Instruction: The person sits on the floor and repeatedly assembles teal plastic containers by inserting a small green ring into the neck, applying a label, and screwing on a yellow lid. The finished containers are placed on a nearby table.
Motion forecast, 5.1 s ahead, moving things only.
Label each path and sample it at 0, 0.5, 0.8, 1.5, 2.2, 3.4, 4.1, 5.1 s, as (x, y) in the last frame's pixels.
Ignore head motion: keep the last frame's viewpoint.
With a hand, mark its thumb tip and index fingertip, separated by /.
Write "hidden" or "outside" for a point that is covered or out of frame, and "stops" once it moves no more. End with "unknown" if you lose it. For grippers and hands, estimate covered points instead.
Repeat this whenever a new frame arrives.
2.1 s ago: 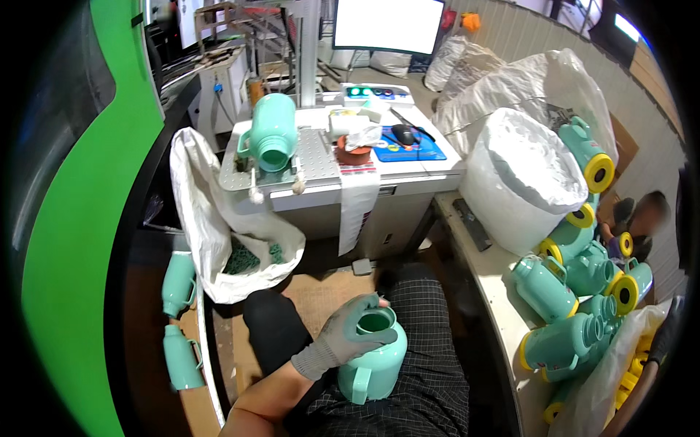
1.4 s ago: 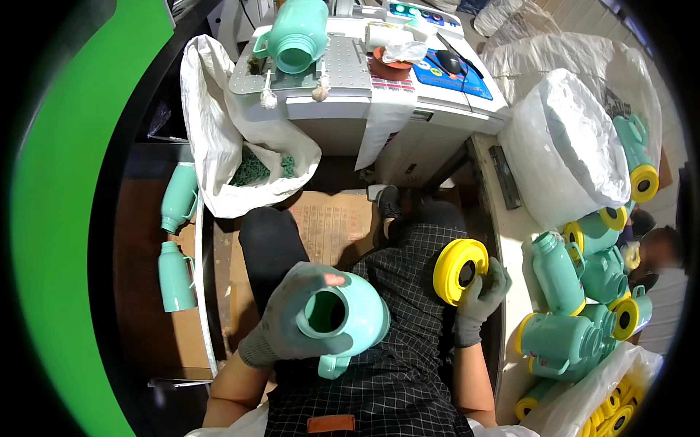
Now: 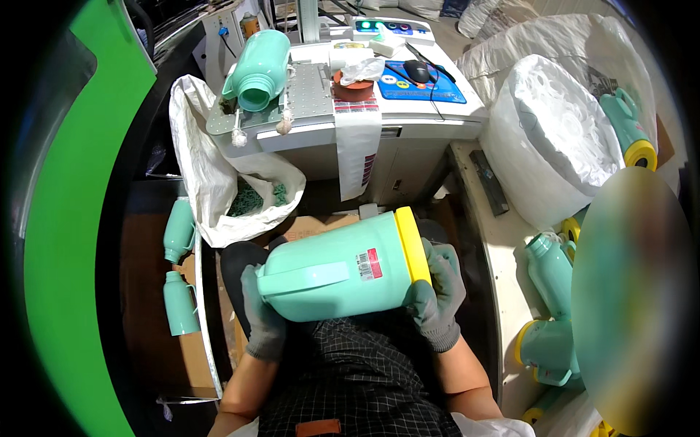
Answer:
teal plastic container: (334, 273) (424, 277) (624, 239) (643, 246) stops
teal plastic container: (180, 304) (180, 304) (180, 304) (180, 304) (190, 302) (333, 324) (335, 330) (327, 318)
yellow round lid: (413, 251) (480, 249) (561, 266) (618, 240) stops
left hand: (250, 271)/(267, 264) (281, 269)/(256, 228) (347, 301)/(342, 244) (344, 304)/(344, 277) (205, 321)/(200, 342) (384, 361)/(381, 288) (410, 366)/(427, 309) (353, 359)/(357, 299)
right hand: (408, 284)/(418, 248) (467, 262)/(448, 242) (587, 275)/(581, 249) (610, 269)/(603, 258) (429, 257)/(431, 239) (408, 334)/(420, 280) (413, 361)/(415, 346) (354, 235)/(370, 197)

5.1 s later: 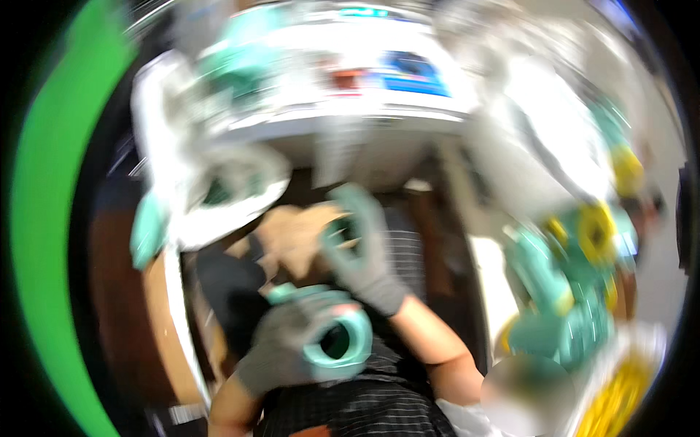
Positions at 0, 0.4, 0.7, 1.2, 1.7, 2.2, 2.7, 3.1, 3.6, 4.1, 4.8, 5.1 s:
teal plastic container: (326, 331) (353, 332) (350, 326) (338, 325) (344, 316) (324, 328) (329, 334) (332, 328) (343, 306) stops
white label backing strip: (339, 142) (339, 142) (339, 142) (339, 142) (339, 142) (339, 142) (339, 142) (339, 142) (311, 145) (323, 138) (317, 134) (313, 135)
left hand: (353, 364)/(349, 304) (356, 337)/(356, 289) (360, 322)/(356, 270) (353, 330)/(336, 280) (354, 311)/(356, 270) (340, 331)/(322, 315) (334, 292)/(330, 281) (338, 285)/(345, 273) (317, 158)/(308, 153) (322, 161)/(310, 142) (333, 163)/(327, 154) (331, 167)/(327, 158)
right hand: (330, 235)/(343, 194) (519, 276)/(514, 280) (652, 250)/(654, 246) (528, 108)/(534, 108) (423, 201)/(423, 178) (340, 343)/(338, 315) (342, 333)/(349, 307) (354, 327)/(360, 314) (402, 266)/(404, 243) (342, 167)/(336, 160) (339, 173)/(334, 162) (341, 175)/(337, 158)

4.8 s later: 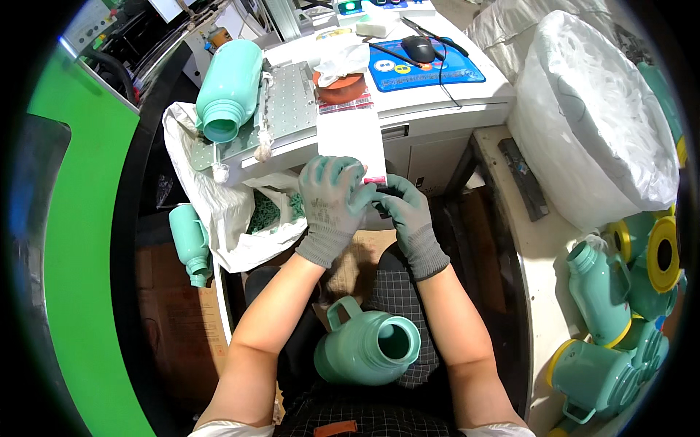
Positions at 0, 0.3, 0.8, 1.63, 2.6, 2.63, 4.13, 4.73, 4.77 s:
teal plastic container: (365, 347) (365, 347) (368, 367) (338, 346) (425, 205) (420, 190) (227, 91) stops
teal plastic container: (230, 90) (230, 90) (230, 90) (230, 90) (219, 89) (213, 92) (329, 355) (356, 348) (352, 349)
red and white barcode label: hidden hidden hidden (282, 356) (426, 121) (421, 107) hidden hidden hidden
left hand: (369, 186)/(360, 177) (366, 192)/(358, 183) (435, 402)/(440, 389) (275, 359)/(278, 356) (229, 135)/(241, 113) (228, 136)/(237, 112) (299, 343)/(291, 295) (334, 319)/(331, 275) (333, 324)/(331, 279)
right hand: (380, 195)/(376, 180) (382, 197)/(381, 175) (437, 385)/(444, 341) (379, 402)/(396, 352) (464, 306)/(522, 229) (463, 288)/(524, 215) (316, 219)/(283, 180) unknown

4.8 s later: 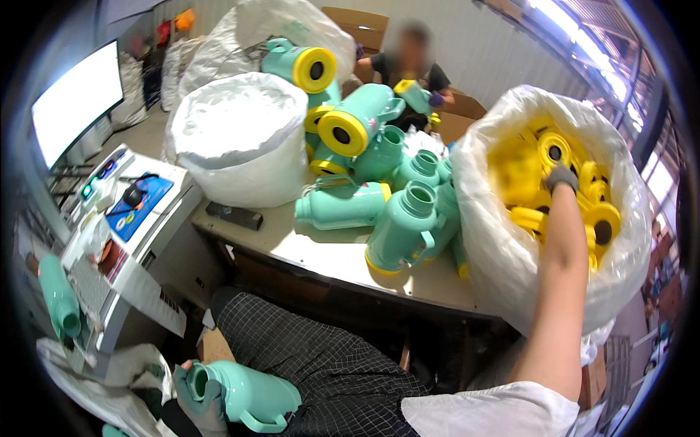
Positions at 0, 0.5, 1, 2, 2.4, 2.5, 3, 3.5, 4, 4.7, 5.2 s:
teal plastic container: (247, 395) (244, 406) (235, 386) (219, 382) (216, 383) (230, 393) (236, 371) (391, 264) (387, 250) (373, 152) (416, 115)
yellow round lid: hidden (526, 132) (249, 259) (244, 329) (262, 321) (275, 328) (277, 305) (374, 304) (366, 295) hidden hidden
left hand: (208, 385)/(184, 364) (214, 403)/(181, 374) (182, 422)/(180, 408) (186, 420)/(191, 409) (175, 431)/(172, 421) outside/(171, 424) (181, 411)/(168, 392) (308, 369)/(286, 337) (300, 368)/(292, 348) (304, 364)/(294, 354) (294, 364)/(289, 363)
right hand: (538, 169)/(545, 158) (515, 135)/(532, 128) (258, 245)/(253, 233) (265, 346)/(245, 317) (275, 289)/(253, 299) (290, 243)/(255, 254) (290, 367)/(275, 334) (390, 292)/(407, 279) (386, 279)/(402, 268) (374, 207)/(395, 192) (421, 118)/(428, 109)

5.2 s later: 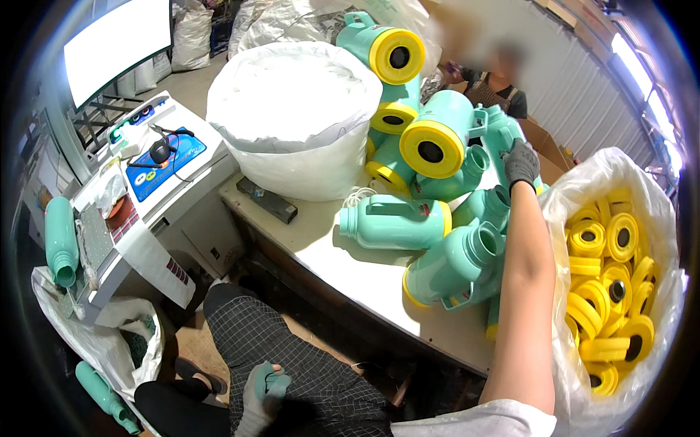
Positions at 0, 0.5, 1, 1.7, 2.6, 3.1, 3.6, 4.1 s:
teal plastic container: (447, 119) (447, 119) (447, 119) (447, 119) (405, 142) (462, 119) (507, 148) hidden
teal container with yellow lid: (395, 222) (395, 222) (394, 225) (505, 79) (488, 157) hidden hidden hidden
yellow round lid: (432, 149) (432, 149) (432, 149) (432, 149) (371, 174) (419, 131) (486, 128) hidden
left hand: (285, 378)/(281, 373) (292, 373)/(289, 366) (280, 382)/(284, 379) (283, 384)/(281, 380) (284, 377)/(283, 372) (279, 380)/(278, 379) (278, 376)/(277, 377) (248, 366)/(239, 362)
right hand: (505, 146)/(515, 139) (481, 100)/(494, 88) (390, 244)/(368, 205) (492, 101)/(535, 83) (389, 176)/(388, 129) (461, 127)/(484, 112) (501, 149)/(513, 156) (321, 206)/(307, 181)

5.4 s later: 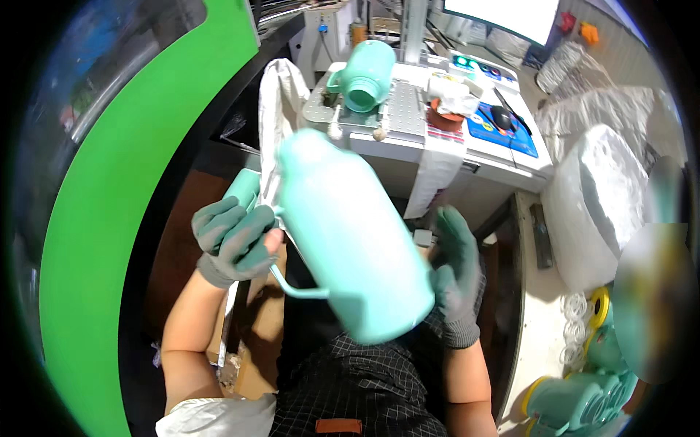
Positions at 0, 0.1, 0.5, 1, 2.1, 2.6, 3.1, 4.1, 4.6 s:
teal plastic container: (352, 238) (366, 281) (347, 334) (333, 364) (282, 322) (382, 329) (404, 320) (404, 320) (405, 332)
left hand: (277, 230)/(280, 231) (318, 235)/(305, 221) (330, 356)/(383, 302) (344, 366)/(381, 345) (273, 280)/(290, 280) (416, 268)/(417, 233) (425, 204)/(429, 195) (428, 219)/(427, 210) (395, 270)/(393, 267)
right hand: (429, 266)/(447, 219) (404, 294)/(425, 228) (451, 351)/(446, 335) (400, 400)/(393, 384) (366, 239)/(383, 200) (401, 381)/(429, 355) (469, 228)/(489, 212) (454, 225)/(470, 211) (401, 399)/(445, 349)

